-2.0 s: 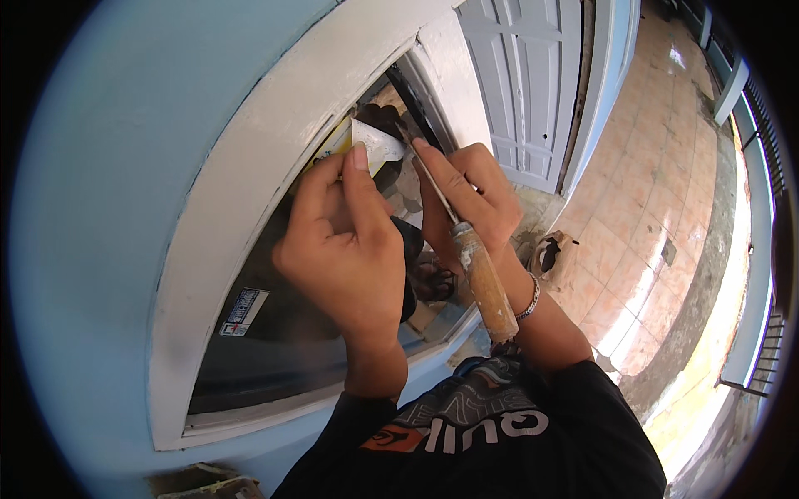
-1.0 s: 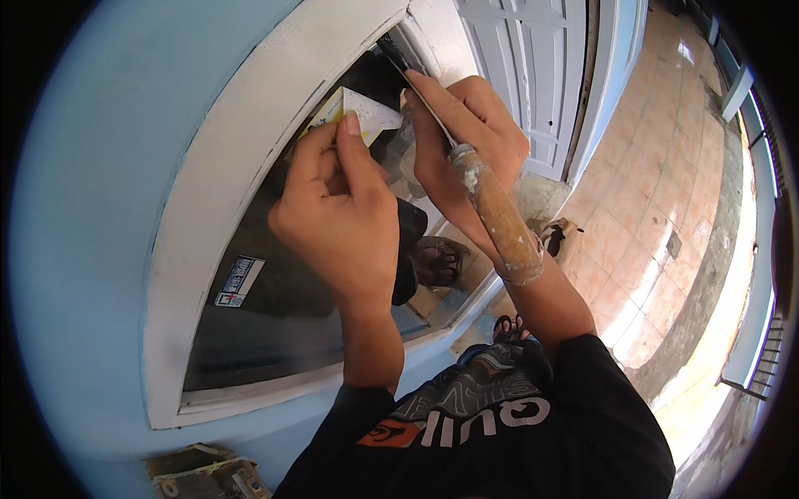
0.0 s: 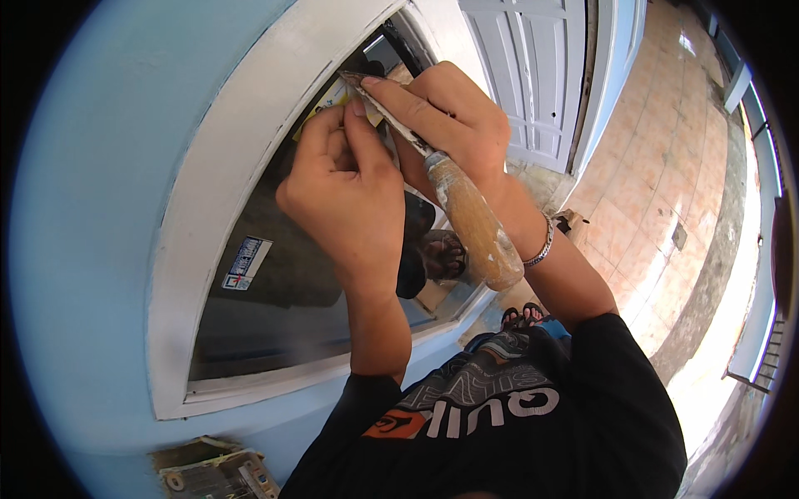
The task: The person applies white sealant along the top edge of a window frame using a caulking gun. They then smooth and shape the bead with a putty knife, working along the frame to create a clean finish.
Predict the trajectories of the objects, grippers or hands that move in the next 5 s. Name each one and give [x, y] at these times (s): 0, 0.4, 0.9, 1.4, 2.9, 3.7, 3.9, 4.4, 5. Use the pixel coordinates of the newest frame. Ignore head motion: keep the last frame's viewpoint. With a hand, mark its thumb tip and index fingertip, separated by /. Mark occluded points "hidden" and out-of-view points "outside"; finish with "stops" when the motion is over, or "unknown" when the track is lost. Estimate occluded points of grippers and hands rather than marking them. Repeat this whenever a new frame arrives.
paint-stained putty knife with wooden handle: [437, 162] [442, 154] [432, 139] [447, 133] [489, 144] [518, 200] [533, 273] [580, 309] [580, 290]
left hand: [357, 108]/[363, 114] [358, 105]/[362, 112] [275, 380]/[255, 363] [251, 389]/[226, 399] [262, 401]/[231, 412] [256, 394]/[233, 411] [252, 389]/[227, 405] [249, 366]/[225, 392] [236, 382]/[217, 397]
right hand: [388, 105]/[366, 79] [396, 101]/[376, 75] [403, 79]/[398, 53] [411, 67]/[407, 44] [434, 86]/[430, 63] [480, 171]/[478, 157] [500, 257]/[500, 248] [556, 309]/[555, 300] [553, 283]/[555, 283]

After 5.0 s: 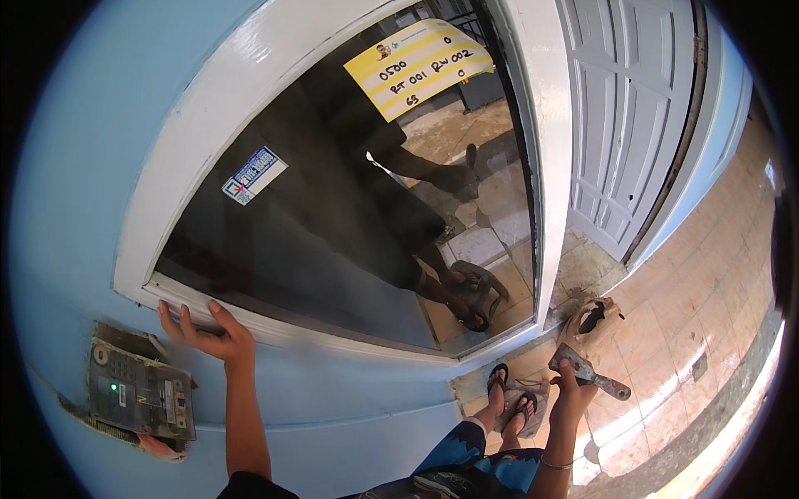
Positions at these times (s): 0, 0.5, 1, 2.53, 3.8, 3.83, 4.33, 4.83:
paint-stained putty knife with wooden handle: [591, 377] [533, 111] [503, 164] [516, 81] [465, 102] [488, 90] [519, 85] [491, 116]
right hand: [567, 359]/[569, 360] [423, 99]/[420, 104] [389, 133]/[401, 129] [365, 66]/[376, 85] [375, 61]/[381, 79] [381, 60]/[386, 80] [401, 64]/[403, 90] [375, 78]/[385, 92]

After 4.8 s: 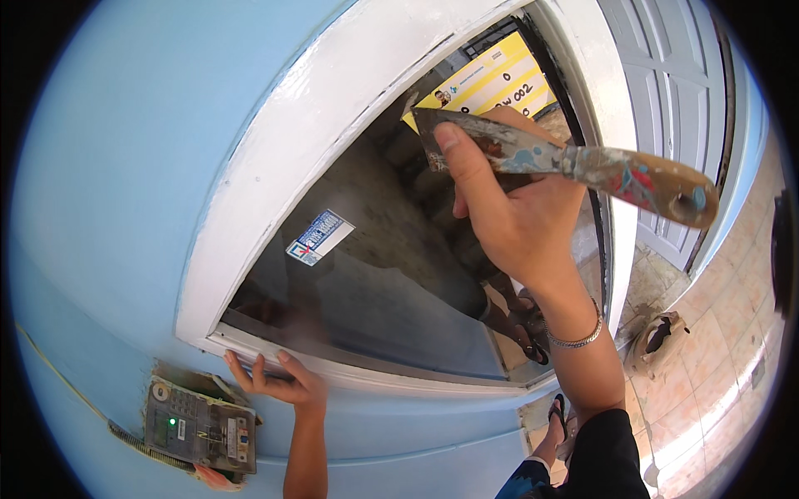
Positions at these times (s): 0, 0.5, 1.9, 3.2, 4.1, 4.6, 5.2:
paint-stained putty knife with wooden handle: [564, 161] [590, 164] [464, 199] [547, 239] [577, 456] [620, 438] [566, 159]
left hand: [277, 354]/[258, 353] [277, 353]/[258, 353] [277, 353]/[255, 356] [271, 352]/[253, 355] [561, 390]/[575, 388] [562, 373]/[576, 359] [469, 133]/[538, 109]
right hand: [440, 129]/[450, 141] [460, 135]/[472, 135] [338, 182]/[359, 200] [519, 153]/[513, 106] [571, 434]/[573, 407] [644, 483]/[637, 451] [595, 270]/[598, 205]

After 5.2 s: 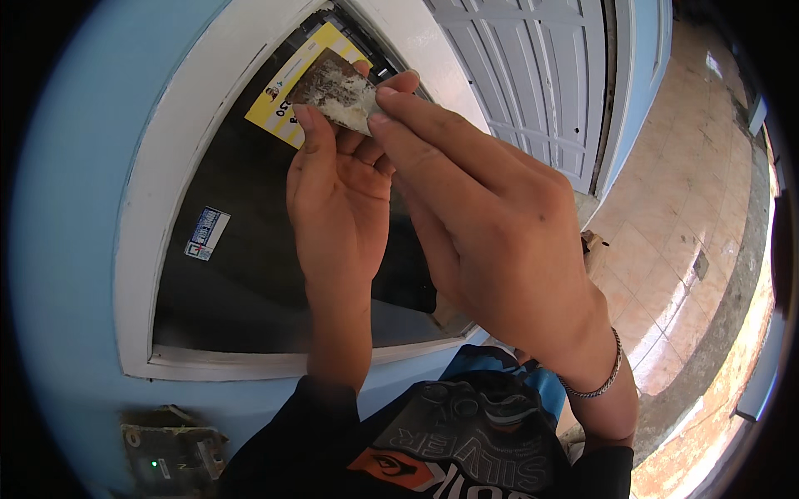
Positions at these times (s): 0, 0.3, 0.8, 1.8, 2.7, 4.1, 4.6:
paint-stained putty knife with wooden handle: [372, 112] [317, 85] [325, 62] [472, 284] [466, 168] [373, 124] [369, 116]
left hand: [291, 117]/[355, 79] [256, 83]/[314, 80] [284, 48]/[341, 71] [398, 261]/[408, 272] [289, 375]/[257, 378] [292, 376]/[257, 382] [288, 381]/[254, 386]
right hand: [420, 193]/[396, 138] [354, 160]/[345, 103] [352, 153]/[345, 85] [419, 282]/[420, 255] [370, 101]/[355, 71] [335, 74]/[305, 45] [331, 86]/[294, 58]

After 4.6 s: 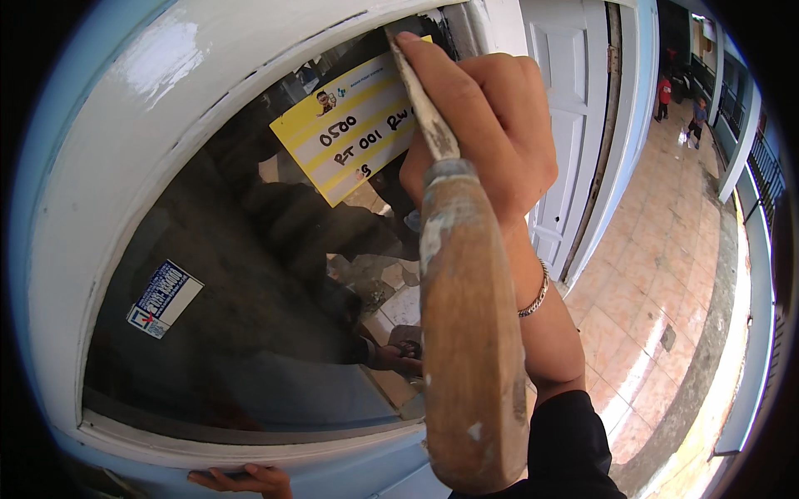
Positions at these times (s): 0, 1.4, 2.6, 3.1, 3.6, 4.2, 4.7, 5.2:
paint-stained putty knife with wooden handle: [451, 181] [482, 164] [425, 192] [443, 173] [544, 75] [545, 69] [560, 71] [548, 64]
right hand: [396, 126]/[383, 61] [406, 110]/[405, 50] [380, 107]/[369, 57] [408, 101]/[424, 63] [407, 48]/[401, 96] [402, 50]/[408, 106] [418, 46]/[417, 106] [409, 48]/[415, 111]

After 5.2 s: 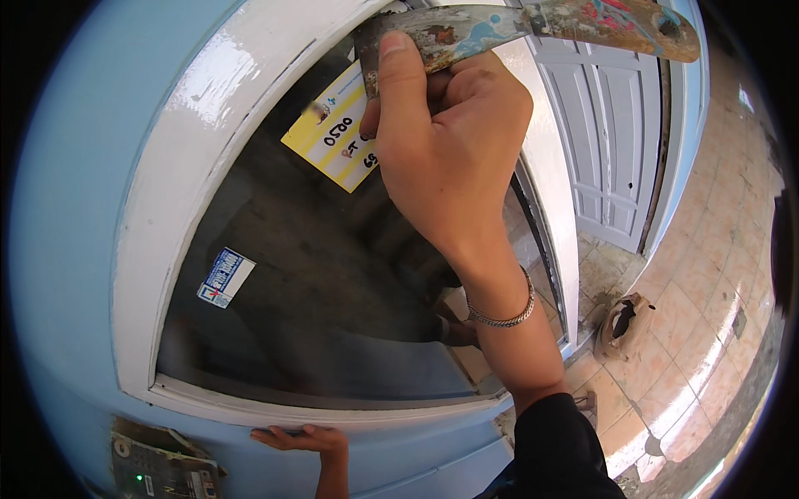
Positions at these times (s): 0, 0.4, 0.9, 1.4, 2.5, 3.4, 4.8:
paint-stained putty knife with wooden handle: [528, 21] [514, 35] [488, 55] [523, 414] [497, 138] [501, 177] [454, 118]
left hand: [304, 427]/[266, 425] [304, 427]/[266, 425] [306, 427]/[267, 425] [311, 422]/[275, 421] [682, 330]/[615, 262] [629, 260]/[561, 312] [593, 268]/[528, 291]
right hand: [389, 44]/[411, 98] [380, 53]/[399, 103] [347, 76]/[364, 108] [496, 417]/[499, 412] [484, 115]/[471, 64] [476, 136]/[468, 79] [434, 110]/[424, 42]

